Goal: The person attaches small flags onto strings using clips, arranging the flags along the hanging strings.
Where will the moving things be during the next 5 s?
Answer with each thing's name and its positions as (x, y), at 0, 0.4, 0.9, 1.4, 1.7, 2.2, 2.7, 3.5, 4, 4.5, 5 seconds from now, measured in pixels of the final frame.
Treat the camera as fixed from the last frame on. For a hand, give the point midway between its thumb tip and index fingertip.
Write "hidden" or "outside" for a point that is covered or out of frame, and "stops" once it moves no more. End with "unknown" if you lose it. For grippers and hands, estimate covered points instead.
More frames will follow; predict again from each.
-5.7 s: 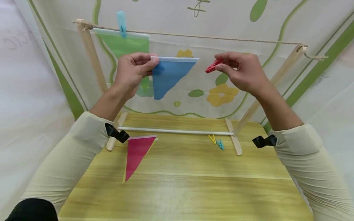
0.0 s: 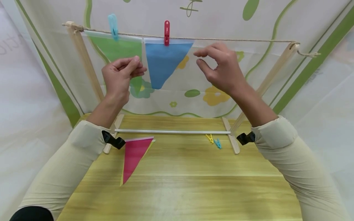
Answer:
left hand: (138, 56) (135, 66) (135, 83) (133, 94) (133, 102) (136, 110) (134, 117) (135, 129) (131, 138) (127, 141) (127, 142)
right hand: (196, 57) (201, 73) (206, 91) (209, 106) (209, 115) (209, 124) (209, 130) (210, 135) (208, 139) (203, 141) (200, 140)

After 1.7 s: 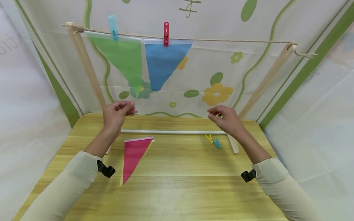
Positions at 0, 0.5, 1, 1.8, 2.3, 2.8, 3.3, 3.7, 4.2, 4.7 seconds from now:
pink triangular flag: (134, 155) (134, 155) (134, 155) (134, 155) (134, 155) (134, 154) (136, 152) (136, 152) (137, 152) (140, 149)
yellow clip: (209, 139) (209, 139) (209, 139) (209, 139) (209, 139) (204, 138) (203, 137) (203, 141) (205, 142) (205, 139)
left hand: (133, 102) (135, 110) (134, 117) (134, 129) (130, 138) (127, 141) (126, 142) (127, 142) (127, 141) (133, 136)
right hand: (209, 115) (208, 124) (208, 130) (209, 135) (207, 139) (202, 141) (199, 140) (201, 143) (202, 141) (201, 136)

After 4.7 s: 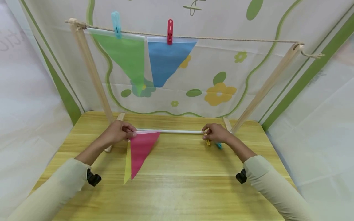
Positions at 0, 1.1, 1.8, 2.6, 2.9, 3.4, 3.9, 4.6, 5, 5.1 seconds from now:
pink triangular flag: (142, 149) (160, 129) (166, 117) (173, 112) (178, 109) (183, 106) (190, 100) (195, 85) (196, 82) (199, 80)
yellow clip: (207, 139) (209, 132) (211, 122) (215, 109) (217, 103) (222, 93) (226, 82) (236, 67) (236, 61) (236, 59)
left hand: (135, 135) (150, 120) (156, 109) (164, 102) (167, 99) (173, 95) (179, 87) (181, 71) (185, 66) (188, 66)
right hand: (203, 136) (207, 129) (208, 120) (213, 106) (215, 100) (220, 90) (225, 79) (235, 62) (235, 56) (235, 54)

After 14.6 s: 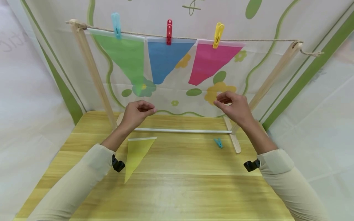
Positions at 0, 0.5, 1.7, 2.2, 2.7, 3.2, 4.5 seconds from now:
yellow triangular flag: (137, 153) (137, 153) (137, 153) (136, 153) (137, 153) (137, 154) (159, 142)
left hand: (155, 109) (151, 116) (139, 134) (134, 140) (132, 141) (132, 142) (154, 130)
right hand: (217, 101) (216, 108) (215, 131) (218, 139) (217, 142) (216, 141) (215, 138)

